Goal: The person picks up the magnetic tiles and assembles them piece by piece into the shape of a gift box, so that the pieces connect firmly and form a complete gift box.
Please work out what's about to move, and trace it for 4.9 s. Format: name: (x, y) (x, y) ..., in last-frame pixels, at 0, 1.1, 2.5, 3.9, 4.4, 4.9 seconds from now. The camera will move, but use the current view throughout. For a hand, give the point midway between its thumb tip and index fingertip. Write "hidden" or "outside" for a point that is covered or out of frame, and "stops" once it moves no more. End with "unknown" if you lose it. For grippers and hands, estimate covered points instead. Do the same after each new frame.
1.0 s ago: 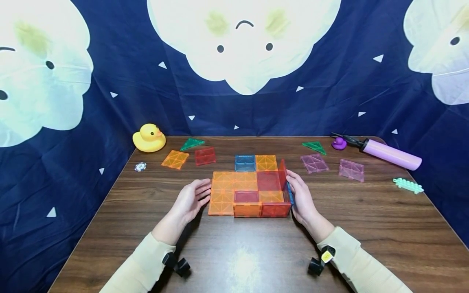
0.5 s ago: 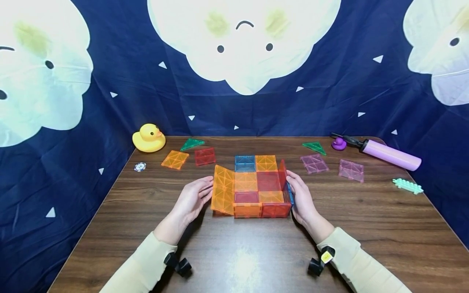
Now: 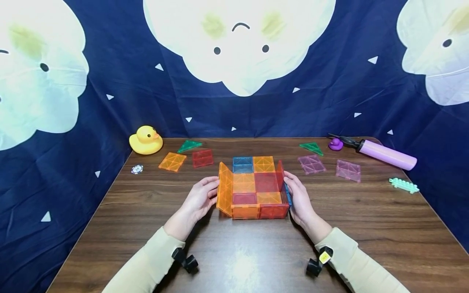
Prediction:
multicolored magnetic tile box: (256, 192) (257, 192) (252, 194) (247, 195) stops
left hand: (213, 180) (223, 183) (226, 216) (233, 164) (215, 182) (214, 186)
right hand: (278, 175) (278, 175) (281, 175) (247, 230) (287, 207) (281, 220)

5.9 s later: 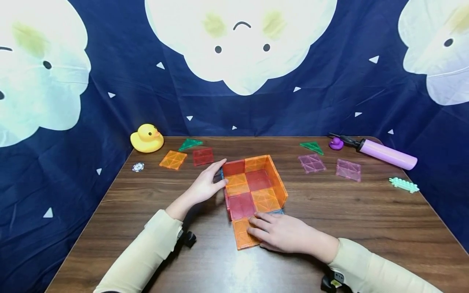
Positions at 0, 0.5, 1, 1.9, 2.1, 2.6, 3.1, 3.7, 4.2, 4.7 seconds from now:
left hand: (221, 170) (223, 169) (222, 170) (219, 169) (216, 174) (219, 183) stops
right hand: (247, 238) (247, 231) (248, 214) (244, 205) (254, 187) (273, 176) (276, 181) (295, 171) (302, 165) (300, 166)

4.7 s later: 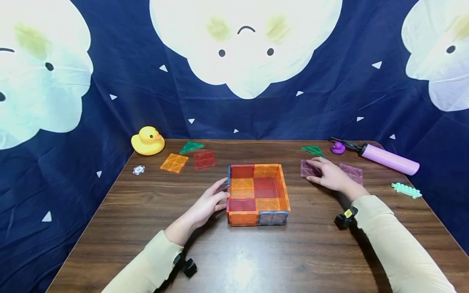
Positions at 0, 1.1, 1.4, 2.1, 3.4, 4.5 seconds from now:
purple square magnetic tile: (311, 168) (257, 171) (246, 174) stops
purple square magnetic tile: (352, 173) (352, 173) (352, 173) (352, 173) (352, 173) (342, 173)
right hand: (302, 169) (247, 172) (235, 176) (230, 176) (327, 166) (331, 173)

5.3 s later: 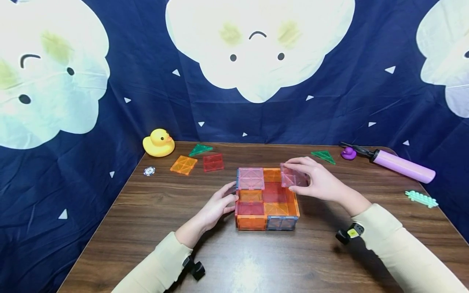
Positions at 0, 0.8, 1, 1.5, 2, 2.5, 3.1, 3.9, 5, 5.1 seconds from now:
purple square magnetic tile: (295, 176) (277, 179) stops
red square magnetic tile: (213, 163) (213, 163) (213, 163) (213, 163) (217, 162) (218, 163) (224, 169) (256, 201) stops
left hand: (231, 190) (231, 190) (231, 190) (216, 173) (212, 162) (214, 163) (222, 168) (256, 207) stops
right hand: (281, 178) (263, 182) (264, 180) (280, 170) stops

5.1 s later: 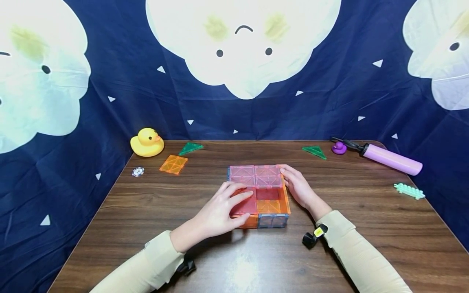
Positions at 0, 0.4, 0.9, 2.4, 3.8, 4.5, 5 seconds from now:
orange square magnetic tile: (174, 164) (174, 164) (178, 163) (217, 160) (273, 201) stops
left hand: (245, 205) (213, 172) (177, 161) (213, 161) (270, 207) stops

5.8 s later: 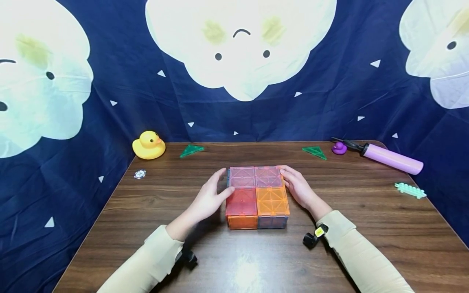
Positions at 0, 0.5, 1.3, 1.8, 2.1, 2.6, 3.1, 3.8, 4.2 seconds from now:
green triangular magnetic tile: (316, 152) (316, 152) (312, 150) (312, 151) (307, 153) (284, 153) (250, 171) (236, 184) (236, 184)
right hand: (271, 169) (272, 168) (309, 146) (310, 148) (306, 150) (282, 148) (246, 168) (231, 182) (232, 183)

